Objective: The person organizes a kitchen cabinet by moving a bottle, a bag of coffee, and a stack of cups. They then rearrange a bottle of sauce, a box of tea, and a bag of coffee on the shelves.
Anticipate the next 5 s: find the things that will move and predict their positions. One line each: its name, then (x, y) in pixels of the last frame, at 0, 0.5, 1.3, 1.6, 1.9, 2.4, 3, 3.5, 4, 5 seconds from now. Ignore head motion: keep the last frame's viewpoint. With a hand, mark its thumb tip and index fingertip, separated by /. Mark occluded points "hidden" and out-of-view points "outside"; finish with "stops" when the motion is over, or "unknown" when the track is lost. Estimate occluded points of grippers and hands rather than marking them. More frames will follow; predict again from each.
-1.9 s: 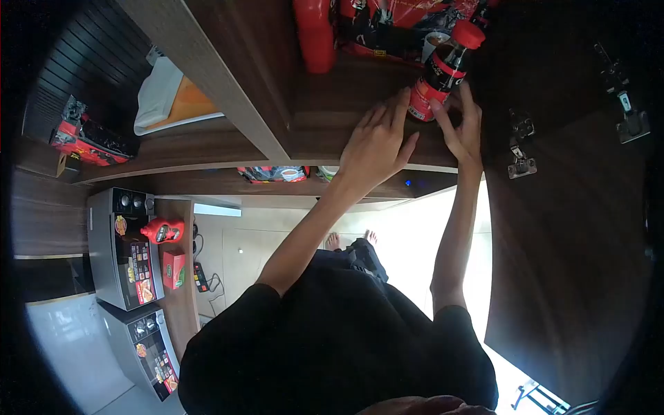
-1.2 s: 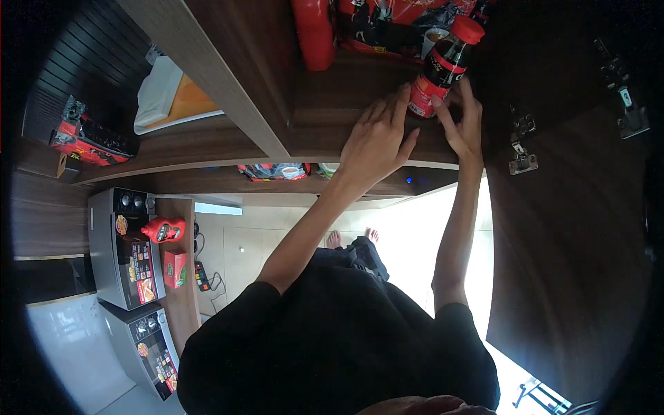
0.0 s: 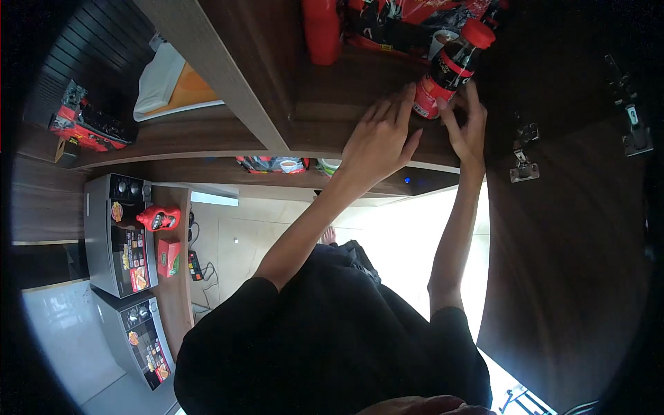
small dark sauce bottle with red cap: (450, 70) (450, 71) (451, 164) (405, 231) (401, 192) (393, 172) stops
large red G7 coffee bag: (408, 21) (408, 21) (408, 21) (408, 21) (408, 21) (408, 21) (408, 21) (422, 4) (467, 67) (426, 287)
left hand: (420, 130)/(409, 86) (419, 131)/(410, 86) (416, 181)/(424, 137) (384, 245)/(387, 209) (363, 234)/(359, 219) (349, 232)/(346, 220) (401, 115)/(372, 76) (399, 92)/(366, 62) (386, 78)/(361, 60) (316, 305)/(293, 259)
right hand: (435, 99)/(450, 75) (435, 99)/(449, 77) (408, 172)/(441, 144) (382, 235)/(401, 217) (385, 198)/(398, 194) (379, 173)/(395, 166) (428, 150)/(440, 143) (459, 38)/(468, 42) (460, 142)/(468, 150) (397, 306)/(422, 275)

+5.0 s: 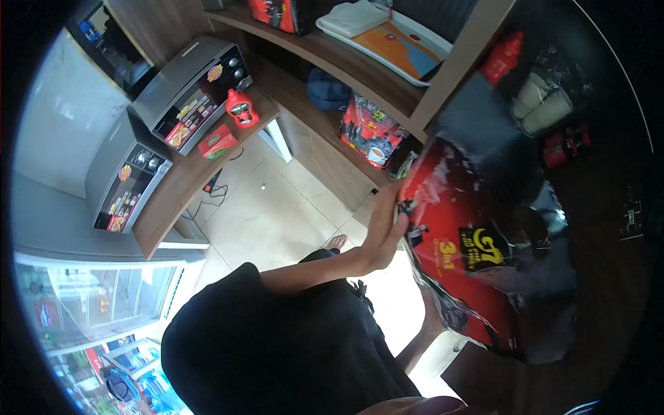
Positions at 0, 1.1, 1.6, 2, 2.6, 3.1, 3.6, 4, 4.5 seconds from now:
large red G7 coffee bag: (479, 249) (361, 23) stops
small dark sauce bottle with red cap: (565, 153) (565, 153) (565, 153) (565, 153) (565, 153) (567, 151) (562, 147) (556, 155) (514, 221)
left hand: (406, 215)/(405, 180) (308, 29)/(312, 28) (309, 46)/(293, 35) (416, 172)/(425, 164) (542, 172)/(537, 155) (552, 168)/(548, 143) (549, 166)/(546, 145) (529, 173)/(537, 150) (478, 210)/(500, 189)
right hand: (418, 286)/(450, 273) (354, 73)/(389, 55) (360, 91)/(400, 77) (456, 188)/(464, 188) (534, 174)/(553, 175) (540, 169)/(557, 168) (548, 162)/(558, 167) (534, 158)/(544, 163) (476, 197)/(502, 195)

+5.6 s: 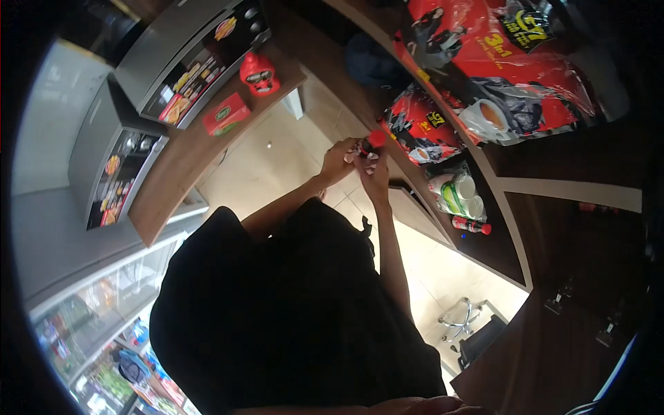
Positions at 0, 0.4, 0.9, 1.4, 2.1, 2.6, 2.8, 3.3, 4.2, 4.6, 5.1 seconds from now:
small dark sauce bottle with red cap: (370, 145) (365, 96) (366, 95) (392, 100) stops
left hand: (362, 159)/(362, 141) (371, 105)/(358, 100) (372, 93)/(359, 83) (428, 260)/(440, 269) (550, 206)/(555, 178) (537, 212)/(544, 186) stops
right hand: (356, 159)/(379, 142) (376, 182)/(384, 173) (401, 223)/(409, 217) (534, 231)/(547, 227) (541, 149)/(573, 146) (550, 161)/(562, 150) (552, 155)/(569, 151) (555, 153)/(574, 157) (546, 158)/(565, 150) (546, 158)/(565, 151) (552, 151)/(569, 151)

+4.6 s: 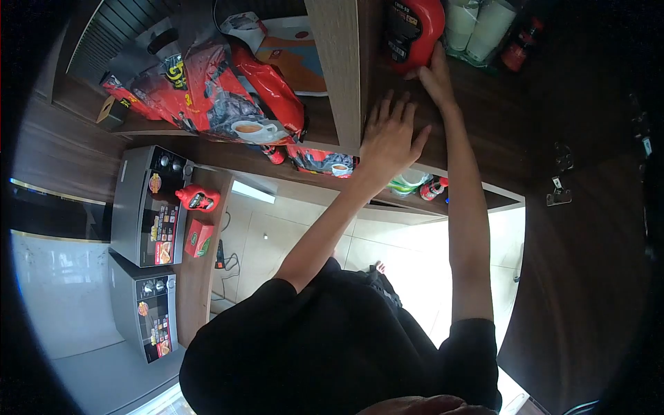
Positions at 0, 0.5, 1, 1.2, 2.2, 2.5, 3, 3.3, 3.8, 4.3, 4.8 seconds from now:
large red chili sauce bottle: (414, 29) (414, 25) (414, 22) (413, 21) (415, 19) (415, 19) (415, 19) (415, 23) (446, 120) (434, 290) (438, 248)
left hand: (427, 128)/(411, 101) (427, 128)/(411, 101) (427, 128)/(411, 101) (426, 128)/(411, 101) (426, 129)/(411, 102) (426, 129)/(410, 102) (425, 128)/(410, 101) (423, 126)/(407, 99) (434, 151)/(406, 93) (421, 258)/(434, 230) (387, 272)/(384, 255)
right hand: (407, 71)/(420, 43) (398, 60)/(420, 38) (396, 59)/(420, 38) (395, 58)/(420, 38) (396, 54)/(420, 37) (395, 54)/(421, 40) (395, 54)/(421, 38) (401, 53)/(425, 42) (427, 117)/(451, 104) (423, 263)/(445, 237) (423, 250)/(436, 245)

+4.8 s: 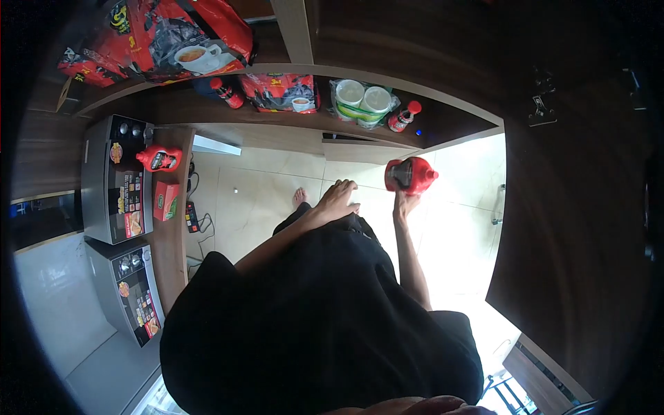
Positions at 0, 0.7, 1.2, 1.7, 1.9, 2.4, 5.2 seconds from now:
large red chili sauce bottle: (411, 175) (413, 146) (408, 124) (414, 111) stops
left hand: (359, 206)/(354, 188) (338, 193)/(332, 185) (333, 189)/(328, 181) (338, 189)/(335, 176) (372, 154)/(372, 130) (392, 2)/outside (404, 11)/outside
right hand: (396, 182)/(409, 177) (398, 151)/(412, 150) (393, 129)/(412, 126) (391, 133)/(415, 129) (363, 171)/(376, 160) (411, 89)/(397, 69) outside

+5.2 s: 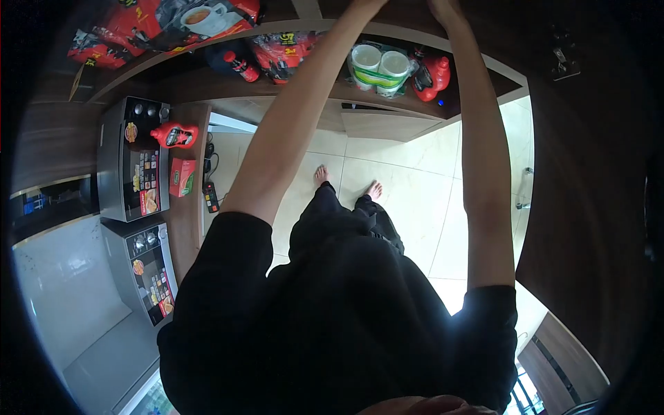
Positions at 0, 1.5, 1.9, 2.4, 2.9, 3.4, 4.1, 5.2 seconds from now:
large red chili sauce bottle: hidden (199, 92) (208, 81) (201, 79) stops
left hand: outside (205, 122)/(201, 122) (190, 135)/(187, 135) (193, 118)/(192, 119) (288, 118)/(284, 110) outside outside outside
right hand: outside (204, 104)/(215, 76) (213, 90)/(221, 67) (228, 121)/(229, 112) (296, 122)/(296, 110) (464, 18)/(474, 2) outside outside

